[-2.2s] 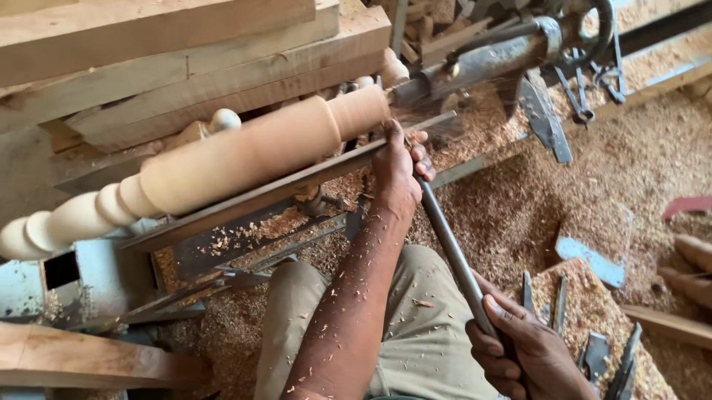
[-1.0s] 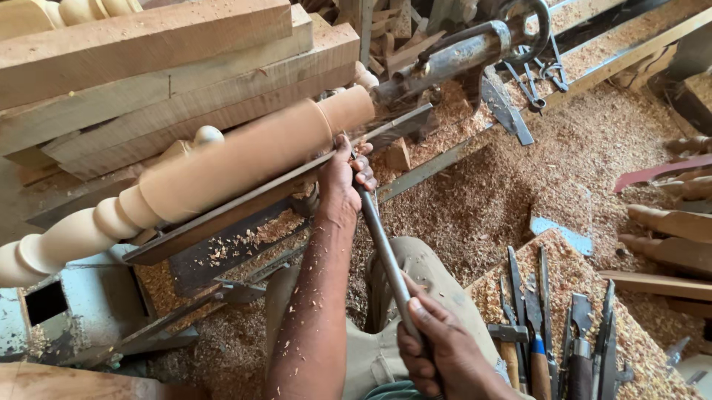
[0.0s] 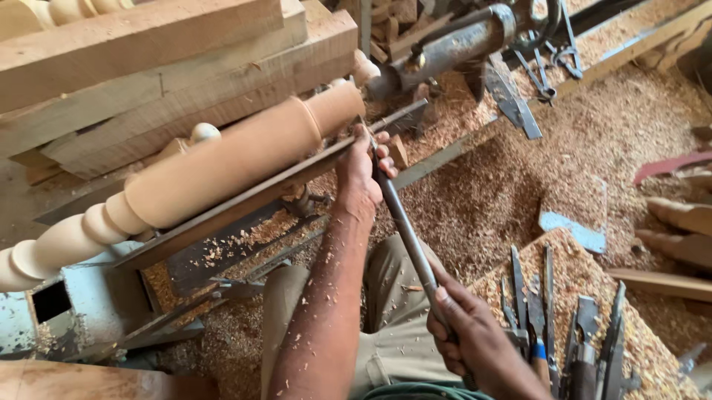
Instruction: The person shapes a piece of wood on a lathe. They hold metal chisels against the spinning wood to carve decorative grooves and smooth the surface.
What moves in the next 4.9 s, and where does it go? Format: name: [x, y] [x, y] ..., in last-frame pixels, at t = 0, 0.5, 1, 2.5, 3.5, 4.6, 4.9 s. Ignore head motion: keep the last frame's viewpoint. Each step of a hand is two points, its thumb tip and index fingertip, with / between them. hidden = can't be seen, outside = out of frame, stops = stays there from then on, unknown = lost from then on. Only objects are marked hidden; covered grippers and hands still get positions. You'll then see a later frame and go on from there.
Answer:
long round steel gouge: [412, 244] [406, 243] [401, 244] [420, 241] [490, 191] [565, 359] [585, 344]
left hand: [356, 123]/[378, 137] [352, 126]/[380, 138] [345, 129]/[374, 137] [344, 127]/[376, 135] [430, 120]/[425, 143] outside outside
right hand: [437, 294]/[425, 263] [429, 301]/[421, 267] [427, 301]/[420, 265] [442, 294]/[423, 267] [493, 270]/[480, 266] [539, 365]/[550, 392] [526, 335]/[535, 354]

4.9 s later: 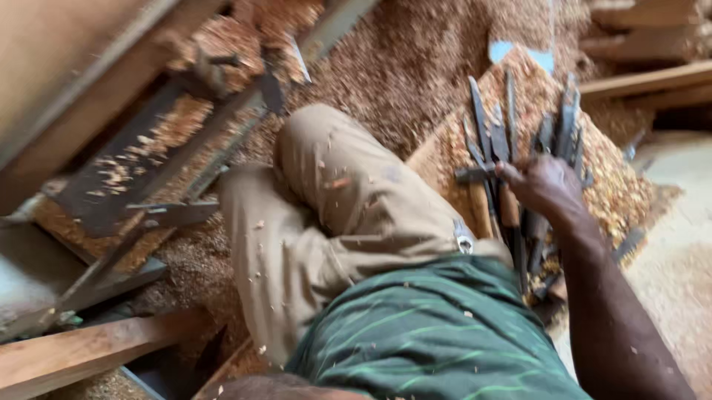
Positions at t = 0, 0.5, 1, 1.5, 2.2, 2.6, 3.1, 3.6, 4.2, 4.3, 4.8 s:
wide flat steel chisel: [298, 61] [298, 61] [282, 74] [312, 42] [381, 35] outside outside outside outside outside outside
left hand: [354, 334]/[347, 305] [278, 164]/[255, 147] [285, 113]/[278, 120] [370, 141]/[358, 148] outside/[306, 10] outside outside outside outside outside outside
right hand: [493, 166]/[504, 183] [516, 163]/[523, 171] [517, 128]/[520, 128] [316, 87]/[317, 95] [425, 134]/[400, 103] [406, 93]/[374, 61] [393, 76]/[374, 36] [401, 66]/[378, 35] [392, 72]/[367, 38] [390, 72]/[371, 36] [427, 18]/outside

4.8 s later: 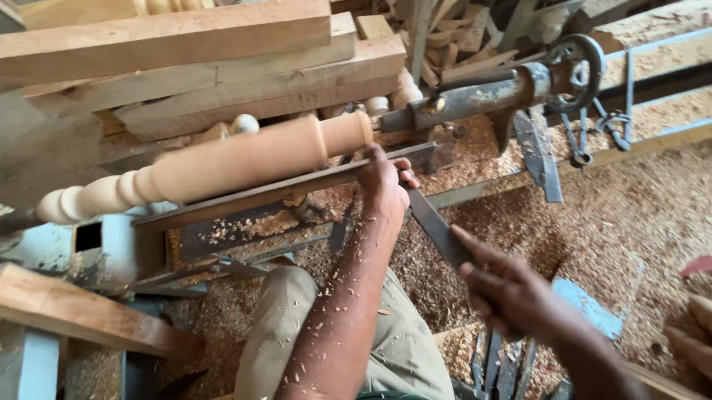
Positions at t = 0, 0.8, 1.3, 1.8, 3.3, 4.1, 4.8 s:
wide flat steel chisel: [442, 236] [424, 247] [447, 238] [444, 242] [462, 236] [412, 250] [406, 252]
left hand: [374, 142]/[391, 153] [371, 144]/[378, 145] [369, 149]/[399, 161] [366, 150]/[388, 161] [350, 162]/[382, 168] [349, 162]/[385, 173] [362, 150]/[385, 164]
right hand: [465, 267]/[460, 230] [435, 286]/[437, 250] [468, 269]/[460, 230] [468, 274]/[463, 241] [490, 257]/[473, 229] [438, 302]/[433, 260] [412, 296]/[420, 254]

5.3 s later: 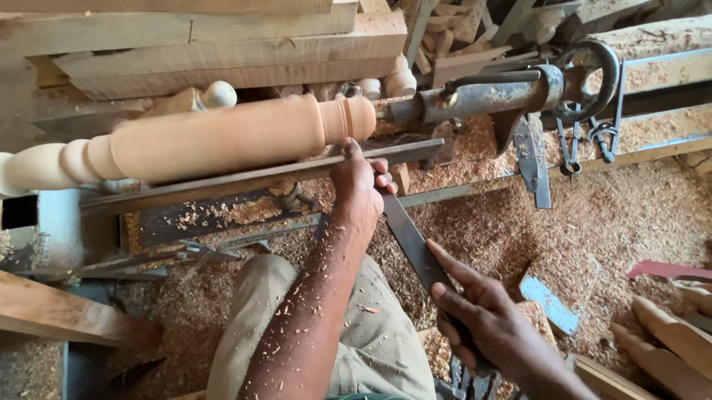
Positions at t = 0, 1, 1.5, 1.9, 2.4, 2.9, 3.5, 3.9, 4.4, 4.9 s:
wide flat steel chisel: [416, 249] [420, 251] [414, 247] [401, 249] [413, 252] [372, 261] [401, 256] [434, 248] [446, 239] [443, 239]
left hand: [345, 141]/[360, 146] [346, 141]/[364, 152] [338, 144]/[350, 146] [343, 140]/[358, 147] [347, 142]/[362, 150] [367, 140]/[390, 170] [359, 141]/[389, 167] [357, 148]/[390, 164] [367, 149]/[394, 162] [360, 148]/[387, 162]
right hand: [434, 285]/[428, 245] [436, 281]/[433, 240] [429, 283]/[423, 242] [415, 291]/[415, 250] [425, 289]/[423, 246] [358, 326]/[381, 271] [408, 320]/[415, 273] [471, 290]/[460, 250] [473, 277]/[466, 243] [471, 280]/[459, 244]

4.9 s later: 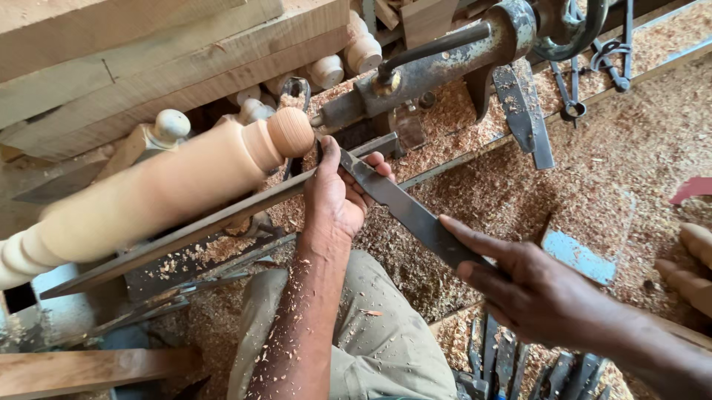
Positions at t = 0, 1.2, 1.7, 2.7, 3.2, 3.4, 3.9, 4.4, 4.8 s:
wide flat steel chisel: [427, 227] [444, 199] [404, 240] [435, 208] [383, 242] [386, 251] [384, 242] [402, 243] [366, 258]
left hand: [323, 138]/[358, 146] [318, 143]/[357, 145] [313, 143]/[359, 162] [336, 133]/[371, 141] [307, 145]/[344, 149] [297, 140]/[330, 147] [309, 133]/[344, 144] [297, 138]/[324, 140] [307, 133]/[347, 152]
right hand: [459, 274]/[446, 230] [491, 217]/[463, 191] [443, 307]/[423, 260] [477, 249]/[464, 216] [401, 301]/[401, 247] [395, 304]/[398, 248] [401, 297]/[407, 240] [412, 288]/[411, 236] [365, 322]/[377, 264]

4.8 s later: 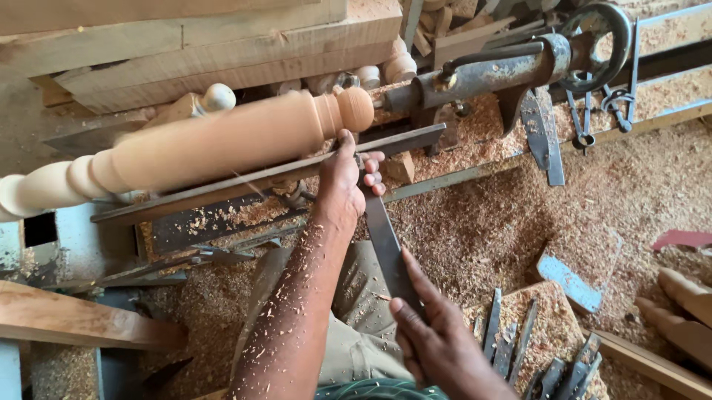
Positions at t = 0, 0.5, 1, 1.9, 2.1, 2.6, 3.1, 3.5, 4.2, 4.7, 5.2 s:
wide flat steel chisel: [388, 251] [438, 227] [398, 247] [436, 237] [429, 242] [399, 252] [427, 240] [419, 241] [419, 241] [411, 245] [380, 261]
left hand: [344, 130]/[375, 155] [333, 138]/[360, 143] [338, 133]/[369, 148] [330, 145]/[361, 152] [327, 143]/[358, 149] [336, 137]/[370, 155] [329, 144]/[358, 150] [333, 144]/[359, 149] [339, 141]/[358, 145] [333, 143]/[353, 150] [346, 143]/[375, 168]
right hand: [392, 304]/[402, 255] [468, 260]/[453, 217] [408, 299]/[411, 248] [463, 271]/[446, 223] [450, 277]/[437, 232] [419, 304]/[414, 247] [457, 281]/[443, 234] [447, 289]/[435, 242] [444, 286]/[441, 239] [436, 298]/[432, 251] [380, 327]/[393, 276]

